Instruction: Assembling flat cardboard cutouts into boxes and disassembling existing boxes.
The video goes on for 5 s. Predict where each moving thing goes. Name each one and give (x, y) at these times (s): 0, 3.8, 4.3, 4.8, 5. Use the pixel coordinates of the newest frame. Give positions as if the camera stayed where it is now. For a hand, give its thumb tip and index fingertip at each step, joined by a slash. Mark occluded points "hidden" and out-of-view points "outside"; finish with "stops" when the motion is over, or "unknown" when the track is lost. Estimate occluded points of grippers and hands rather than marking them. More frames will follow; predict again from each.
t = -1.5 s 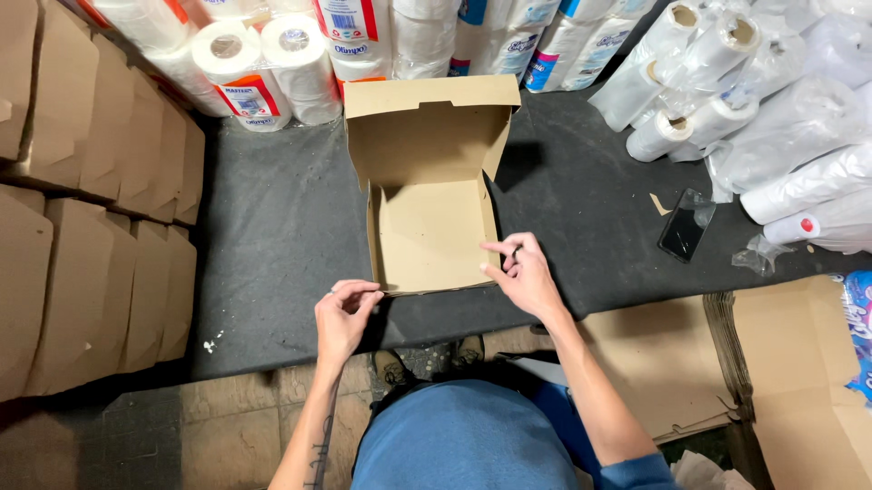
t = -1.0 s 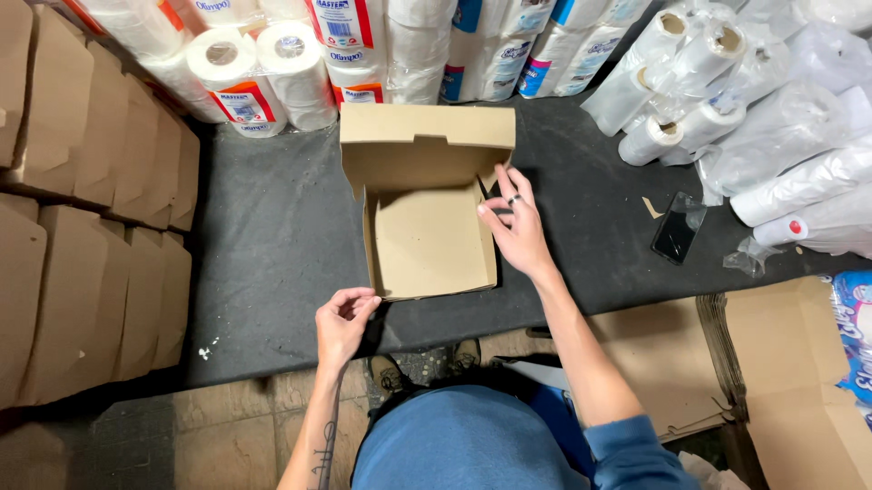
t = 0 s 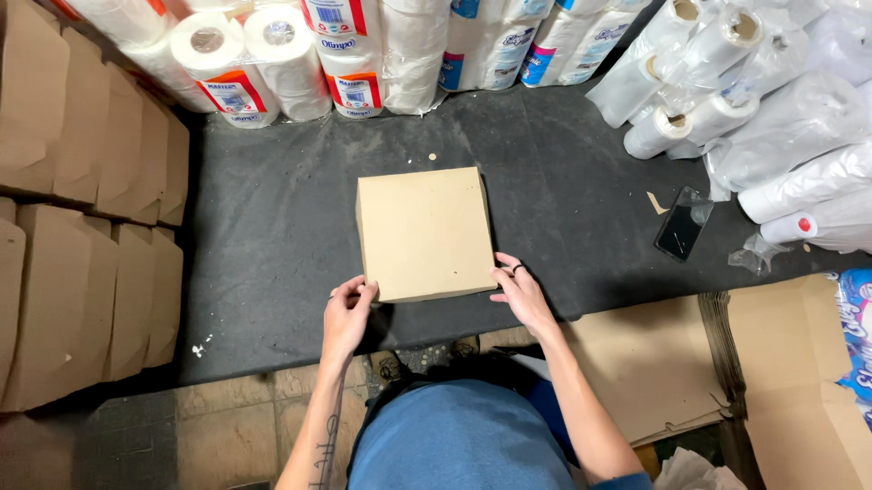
brown cardboard box: (425, 234) hidden hidden (241, 182) (241, 182)
brown cardboard box: hidden (807, 394) outside outside (645, 210)
right hand: (491, 270)/(495, 259) (724, 346)/(729, 352) outside outside (620, 273)/(632, 273)

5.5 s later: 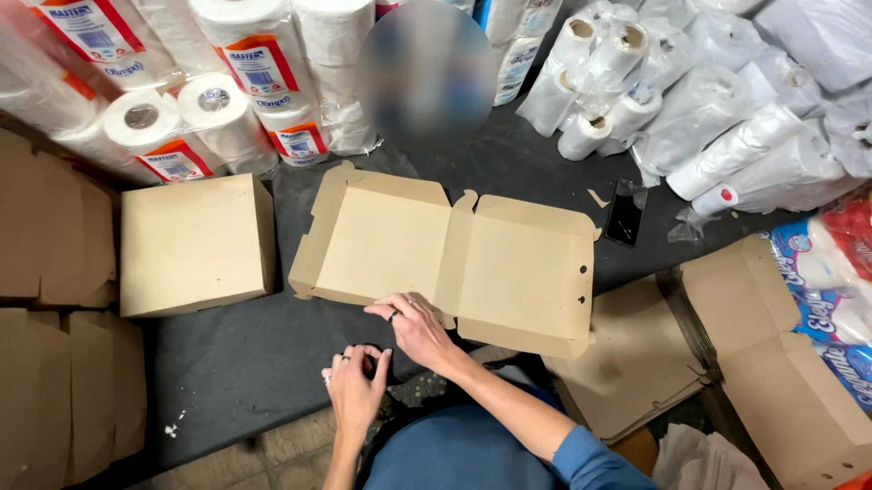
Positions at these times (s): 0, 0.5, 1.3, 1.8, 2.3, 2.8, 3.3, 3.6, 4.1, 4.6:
brown cardboard box: (447, 261) (453, 256) (460, 247) (461, 240) (472, 242) (479, 230) (473, 227) (478, 227) (482, 224) (492, 235)
left hand: (387, 351)/(381, 366) (434, 322)/(431, 315) (461, 306)/(446, 300) (470, 301)/(450, 288) (487, 324)/(476, 313) (413, 340)/(399, 299) (371, 317)/(372, 312) (380, 306)/(382, 303) (399, 302)/(397, 299) (423, 347)/(411, 349)
right hand: (402, 316)/(368, 309) (494, 326)/(494, 322) (505, 317)/(500, 305) (494, 311)/(492, 300) (498, 301)/(494, 312) (472, 326)/(454, 295) (426, 303)/(419, 301) (425, 302)/(418, 299) (422, 300)/(415, 297) (457, 340)/(485, 339)

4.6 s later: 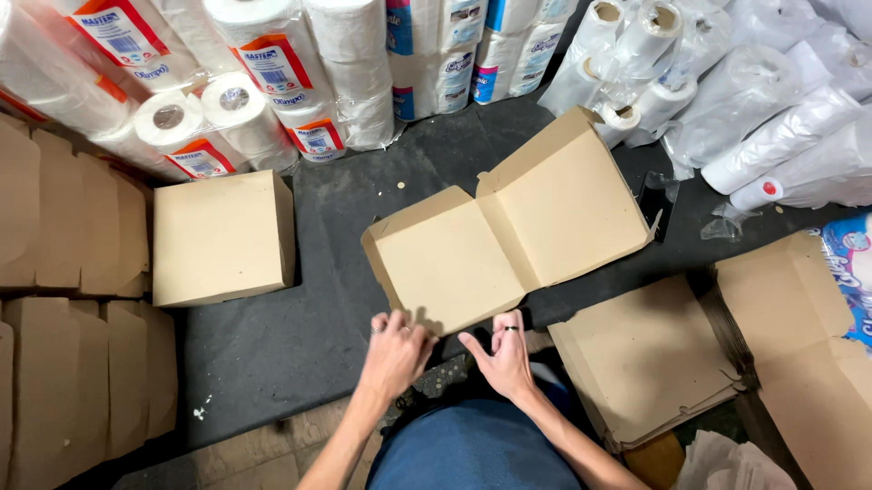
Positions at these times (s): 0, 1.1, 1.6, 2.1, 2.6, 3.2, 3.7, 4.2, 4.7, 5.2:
brown cardboard box: (504, 229) (448, 224) (418, 213) (422, 209) (476, 230) (481, 234) (476, 232) (475, 226) (470, 218) (464, 197)
left hand: (433, 341)/(421, 343) (477, 322)/(466, 315) (480, 287)/(470, 285) (476, 288)/(476, 278) (417, 303)/(422, 298) (438, 293)/(432, 296) (438, 294)/(432, 298) (438, 297)/(435, 295) (397, 348)/(410, 345) (476, 329)/(494, 320)
right hand: (467, 335)/(497, 334) (526, 281)/(527, 257) (536, 302)/(533, 297) (515, 294)/(520, 300) (614, 283)/(601, 266) (487, 297)/(486, 293) (483, 292)/(486, 292) (467, 294)/(475, 304) (502, 275)/(498, 269) (504, 312)/(506, 293)

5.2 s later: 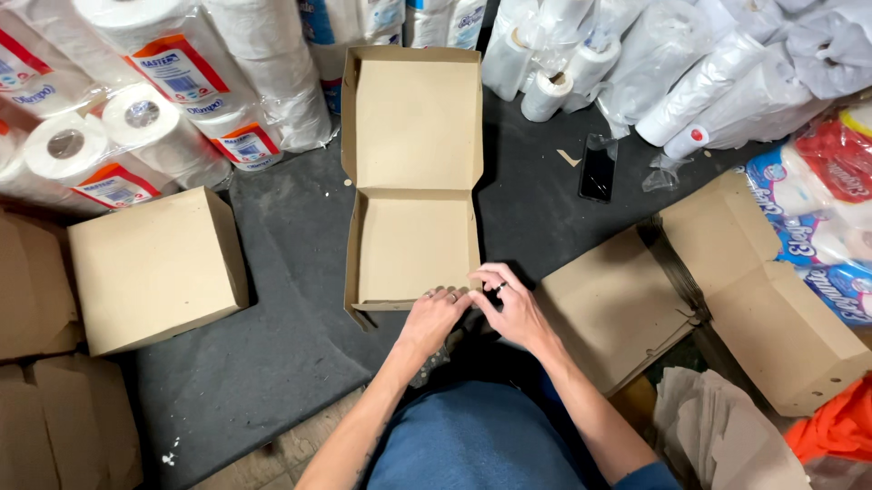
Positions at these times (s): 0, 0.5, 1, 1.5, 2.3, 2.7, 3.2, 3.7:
brown cardboard box: (414, 186) (417, 185) (418, 185) (416, 187) (417, 184) (416, 212) (418, 250) (420, 251)
left hand: (448, 315)/(464, 304) (441, 297)/(437, 299) (353, 341)/(358, 317) (356, 308)/(359, 308) (362, 314)/(372, 311) (373, 317)/(383, 312) (350, 281)/(346, 280) (377, 297)/(358, 290)
right hand: (471, 295)/(470, 275) (473, 304)/(471, 302) (461, 303)/(460, 299) (461, 305)/(456, 300) (460, 203)/(473, 175) (480, 225)/(487, 202) (486, 272)/(491, 262) (470, 286)/(480, 277)

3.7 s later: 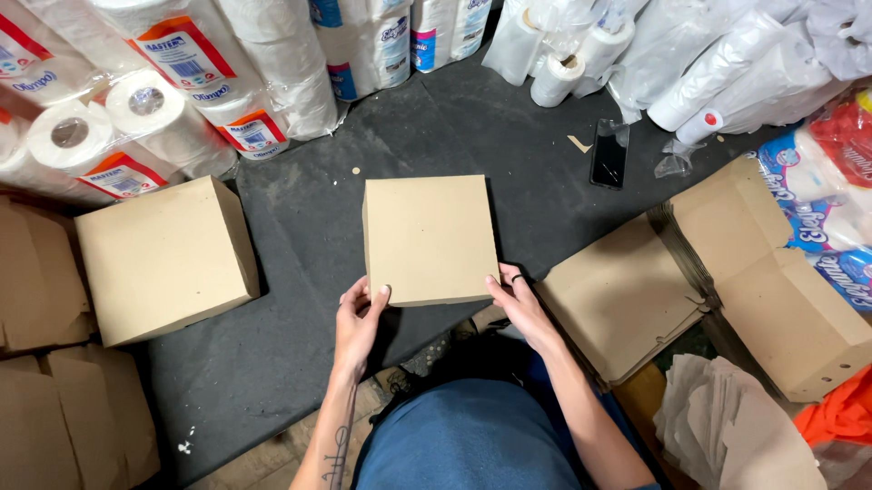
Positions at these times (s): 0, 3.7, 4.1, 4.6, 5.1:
brown cardboard box: (429, 240) (148, 254) stops
brown cardboard box: hidden (846, 229) (510, 185) (444, 216) (451, 211)
left hand: (387, 287)/(367, 279) (336, 326)/(327, 333) (343, 329)/(339, 334) (420, 327)/(418, 310) (443, 266)/(439, 267)
right hand: (481, 275)/(490, 266) (839, 247)/(848, 264) (495, 243)/(478, 247) (427, 298)/(414, 288) (497, 265)/(495, 262)

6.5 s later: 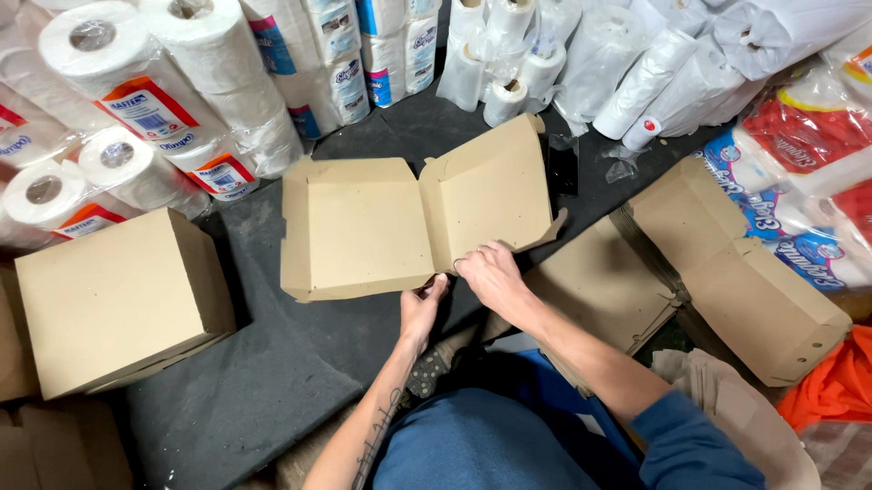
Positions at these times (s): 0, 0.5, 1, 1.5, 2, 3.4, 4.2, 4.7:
brown cardboard box: (425, 218) (421, 215) (419, 212) (425, 205) (441, 209) (372, 219) (378, 220) (435, 219)
left hand: (444, 274)/(439, 275) (427, 341)/(428, 329) (332, 312)/(335, 308) (359, 294)/(354, 288) (381, 321)/(366, 323) (428, 281)/(418, 272) (407, 315)/(403, 270) (398, 292)/(392, 296)
right hand: (464, 269)/(468, 278) (445, 285)/(429, 269) (393, 283)/(389, 287) (390, 282)/(386, 286) (419, 316)/(445, 307) (501, 292)/(496, 283) (498, 272)/(494, 269) (483, 285)/(480, 286)

